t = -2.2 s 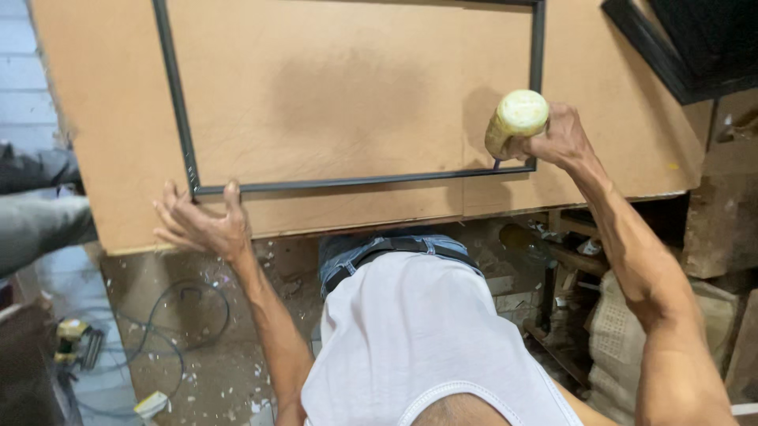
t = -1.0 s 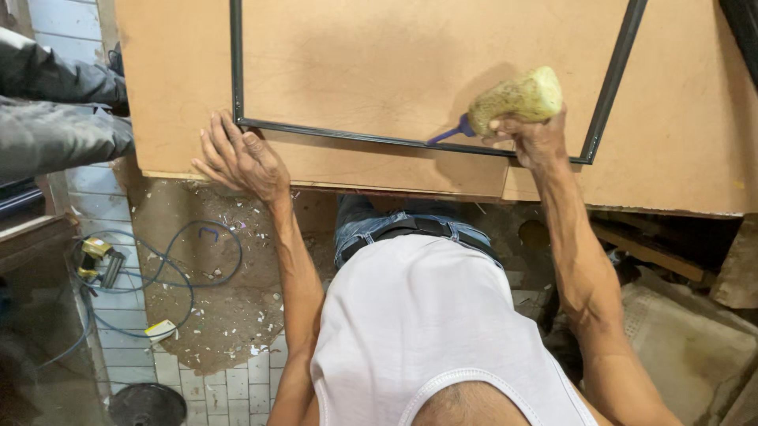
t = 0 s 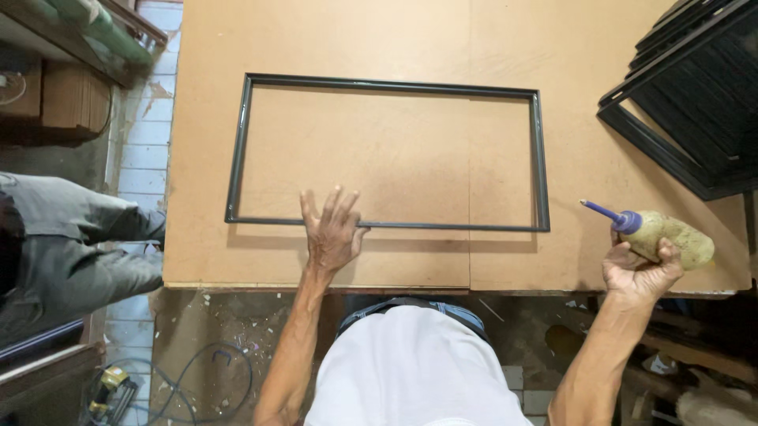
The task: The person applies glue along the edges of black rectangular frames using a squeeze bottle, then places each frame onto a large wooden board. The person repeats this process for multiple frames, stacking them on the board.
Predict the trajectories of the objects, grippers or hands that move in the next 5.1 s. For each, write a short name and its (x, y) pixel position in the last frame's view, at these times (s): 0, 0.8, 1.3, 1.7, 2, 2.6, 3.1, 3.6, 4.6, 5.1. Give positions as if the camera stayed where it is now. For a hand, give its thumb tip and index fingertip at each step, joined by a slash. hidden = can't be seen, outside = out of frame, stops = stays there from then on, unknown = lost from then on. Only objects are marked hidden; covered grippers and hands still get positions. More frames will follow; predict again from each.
yellowish glue squeeze bottle with purple nozzle: (663, 238) (639, 296) (689, 356) (685, 307) (696, 345) (714, 237) (608, 161) (389, 143) (274, 166) (286, 70)
black rectangular frame: (388, 154) (381, 30) stops
black rectangular frame: hidden hidden hidden outside outside (388, 151) (378, 136) (362, 167) stops
left hand: (364, 227)/(354, 218) (635, 72)/(671, 52) (724, 16)/(732, 8) (740, 5)/outside (718, 3)/outside (411, 242)/(429, 231) (391, 215)/(390, 207) (271, 214)/(223, 215) (258, 226)/(216, 228) (262, 228)/(219, 229)
right hand: (665, 242)/(667, 231) (656, 307)/(639, 282) (708, 365)/(687, 336) (704, 321)/(682, 292) (717, 354)/(696, 324) (721, 247)/(703, 226) (612, 169)/(601, 146) (380, 161)/(375, 130) (272, 184)/(265, 156) (282, 88)/(281, 63)

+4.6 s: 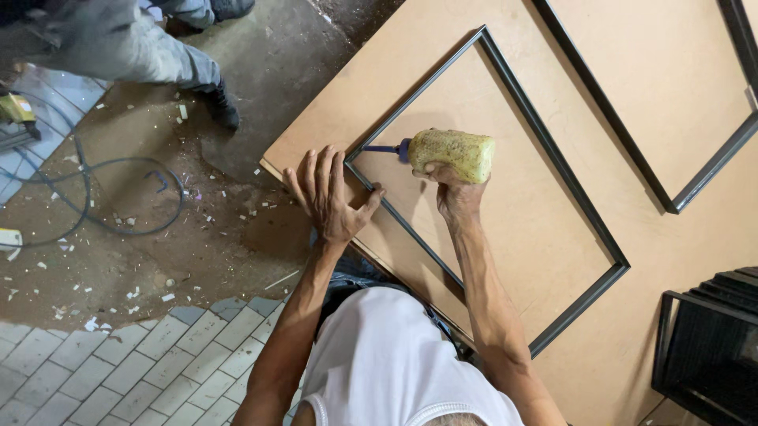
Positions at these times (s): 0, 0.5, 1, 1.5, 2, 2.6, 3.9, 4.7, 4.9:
yellowish glue squeeze bottle with purple nozzle: (450, 155) (542, 78) (525, 95) (603, 213) (664, 306) (610, 307) (496, 254) (474, 229) (503, 288)
left hand: (382, 188)/(338, 151) (384, 192)/(339, 153) (383, 192)/(338, 152) (375, 188)/(332, 152) (356, 180)/(313, 148) (358, 188)/(310, 156) (362, 195)/(321, 160) (350, 194)/(334, 163) (340, 187)/(323, 159)
right hand: (433, 169)/(449, 136) (522, 91)/(542, 64) (499, 94)/(546, 65) (578, 202)/(616, 198) (647, 295)/(665, 295) (596, 295)/(627, 294) (493, 273)/(497, 252) (457, 244)/(468, 222) (487, 295)/(502, 280)

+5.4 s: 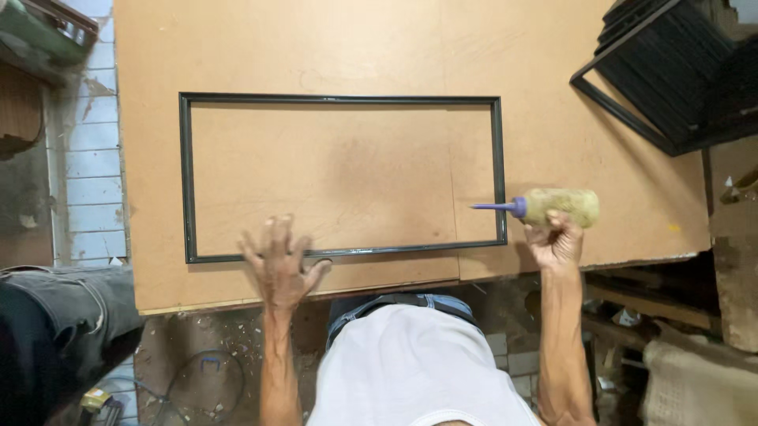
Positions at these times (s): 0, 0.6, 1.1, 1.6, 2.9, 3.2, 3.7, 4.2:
yellowish glue squeeze bottle with purple nozzle: (557, 207) (597, 247) (635, 307) (676, 289) (286, 183) (293, 195) (296, 104) (284, 95)
black rectangular frame: (343, 176) (346, 2) stops
black rectangular frame: hidden hidden (742, 45) (483, 15) (343, 175) stops
left hand: (320, 256)/(297, 240) (394, 64)/(384, 30) outside (473, 165)/(473, 145) (279, 238)/(231, 239) stops
right hand: (545, 216)/(551, 212) (602, 253)/(597, 242) (640, 313)/(634, 294) (671, 293)/(672, 287) (288, 198)/(282, 186) (291, 213)/(284, 188) (290, 117)/(287, 97) (272, 110)/(272, 70)

